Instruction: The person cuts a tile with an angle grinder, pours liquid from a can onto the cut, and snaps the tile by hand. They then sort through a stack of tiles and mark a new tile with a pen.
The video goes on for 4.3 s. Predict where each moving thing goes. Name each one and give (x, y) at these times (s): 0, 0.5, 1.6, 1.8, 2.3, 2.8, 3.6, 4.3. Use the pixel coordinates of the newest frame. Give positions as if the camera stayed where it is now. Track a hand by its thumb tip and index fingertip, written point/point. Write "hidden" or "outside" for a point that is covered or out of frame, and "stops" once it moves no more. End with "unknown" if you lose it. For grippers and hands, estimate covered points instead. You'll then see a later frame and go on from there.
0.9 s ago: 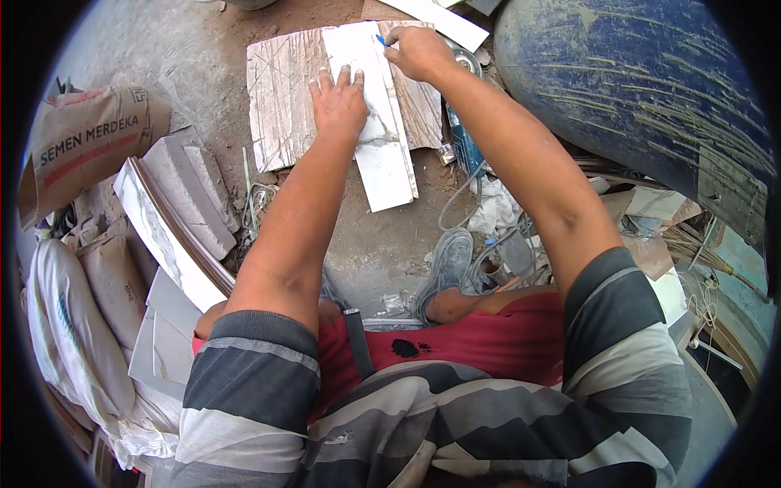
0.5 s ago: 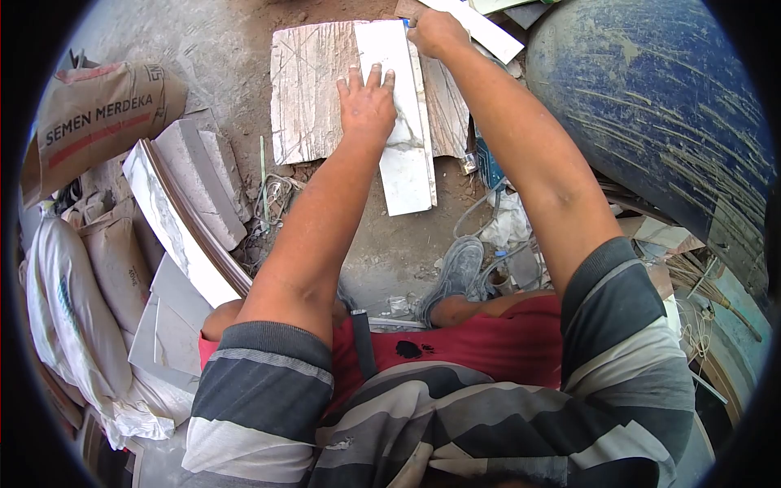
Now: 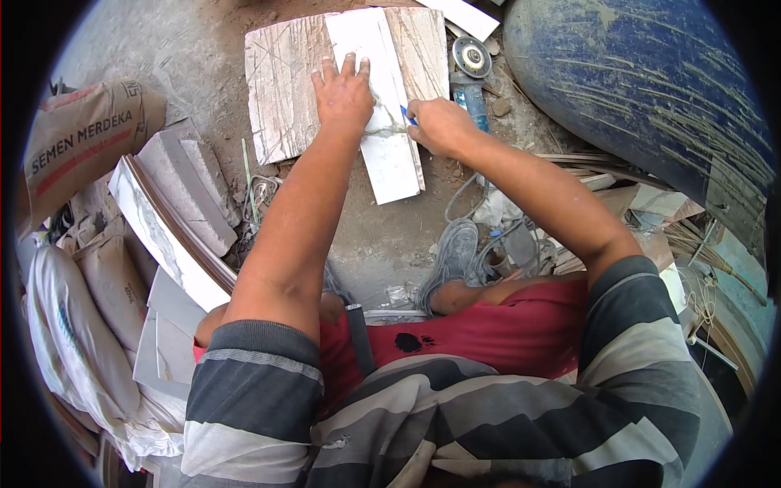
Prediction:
blue pen: (408, 116) (446, 222) (440, 88) (446, 98) (460, 110) (445, 111) (487, 80) (518, 96)
left hand: (362, 89)/(365, 60) (366, 98)/(366, 60) (451, 94)/(434, 87) (327, 115)/(334, 118) (365, 179)/(371, 178) (351, 128)/(355, 131) (417, 119)/(412, 112) (396, 160)/(341, 149)
right hand: (417, 129)/(420, 122) (457, 235)/(460, 222) (445, 119)/(444, 119) (443, 122)/(441, 122) (463, 128)/(467, 131) (446, 125)/(451, 128) (494, 105)/(498, 99) (508, 112)/(523, 108)

